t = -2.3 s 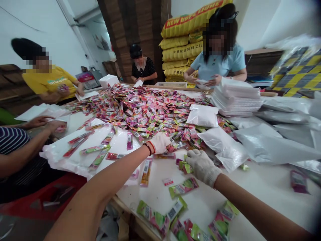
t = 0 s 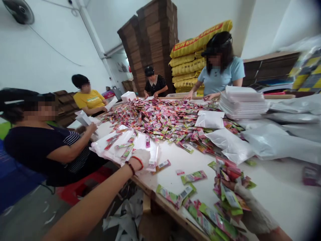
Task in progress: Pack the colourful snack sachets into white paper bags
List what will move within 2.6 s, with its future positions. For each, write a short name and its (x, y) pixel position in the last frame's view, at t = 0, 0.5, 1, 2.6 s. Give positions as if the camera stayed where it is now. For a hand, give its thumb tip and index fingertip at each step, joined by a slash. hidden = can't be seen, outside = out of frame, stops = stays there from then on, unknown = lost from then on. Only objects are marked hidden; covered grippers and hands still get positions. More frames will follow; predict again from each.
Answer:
bunch of colourful snack sachets: (228, 184) (228, 184) (238, 186) hidden
white padded paper bag: (145, 153) (158, 158) (171, 164) (173, 159)
right hand: (221, 182)/(221, 183) (224, 176)/(222, 179) (240, 196)/(240, 187) (201, 183)/(200, 179)

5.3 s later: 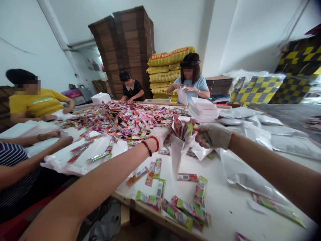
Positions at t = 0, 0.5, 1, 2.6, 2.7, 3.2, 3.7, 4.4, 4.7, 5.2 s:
bunch of colourful snack sachets: (183, 131) (185, 118) (179, 145) hidden hidden hidden hidden hidden hidden hidden
white padded paper bag: (179, 149) (181, 132) (178, 149) (187, 201) (188, 202) (188, 208) (184, 223) (186, 205) (186, 201) (189, 196)
left hand: (173, 130)/(169, 129) (171, 116)/(170, 117) (175, 131)/(173, 132) (184, 239)/outside (182, 237)/outside (176, 236)/outside (157, 231)/(167, 220) (164, 223)/(165, 237) (167, 207)/(163, 221) (207, 235)/(203, 198)

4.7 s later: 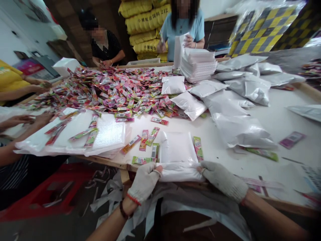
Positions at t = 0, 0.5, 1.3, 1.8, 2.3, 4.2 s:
white padded paper bag: (179, 156) (181, 152) (207, 88) stops
bunch of colourful snack sachets: hidden hidden hidden hidden (155, 106) (174, 141)
left hand: (160, 165)/(158, 175) (196, 179)/(194, 153) (146, 138)/(143, 139) (138, 139)/(137, 136) (140, 107)/(139, 103) (150, 126)/(149, 126)
right hand: (199, 166)/(202, 174) (189, 156)/(193, 167) (200, 138)/(203, 140) (162, 123)/(162, 120) (160, 105)/(160, 105) (177, 123)/(181, 122)

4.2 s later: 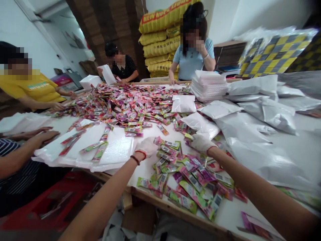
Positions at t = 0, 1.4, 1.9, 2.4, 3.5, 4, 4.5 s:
bunch of colourful snack sachets: (183, 164) (193, 162) (182, 151) (192, 161) (237, 164) (238, 169) (238, 174)
small handful of snack sachets: hidden hidden hidden hidden (195, 148) (197, 160) (199, 174)
left hand: (159, 145)/(157, 145) (177, 166)/(182, 162) (174, 159)/(169, 156) (186, 169)/(182, 164) (198, 157)/(197, 151) unknown
right hand: (187, 143)/(191, 143) (201, 147)/(200, 143) (194, 151)/(192, 148) (198, 169)/(197, 162) (233, 173)/(229, 169) unknown

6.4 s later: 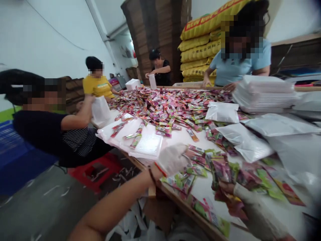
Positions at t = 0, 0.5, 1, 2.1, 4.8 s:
bunch of colourful snack sachets: (226, 177) (257, 204) (245, 200) hidden hidden
white padded paper bag: (149, 142) (173, 150) (188, 167) (195, 158) (246, 139)
left hand: (188, 153)/(186, 156) (181, 163)/(182, 161) (222, 184)/(226, 181) (235, 179)/(236, 181) (245, 122)/(245, 126)
right hand: (221, 182)/(219, 188) (251, 205)/(248, 213) (248, 218)/(244, 214) (230, 202)/(228, 198) (302, 137)/outside

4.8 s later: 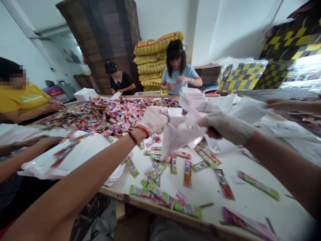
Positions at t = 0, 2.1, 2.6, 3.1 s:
white padded paper bag: (182, 134) (169, 206) (170, 197) (169, 212)
left hand: (174, 123)/(174, 126) (156, 229)/outside (167, 226)/outside (140, 229)/(141, 206)

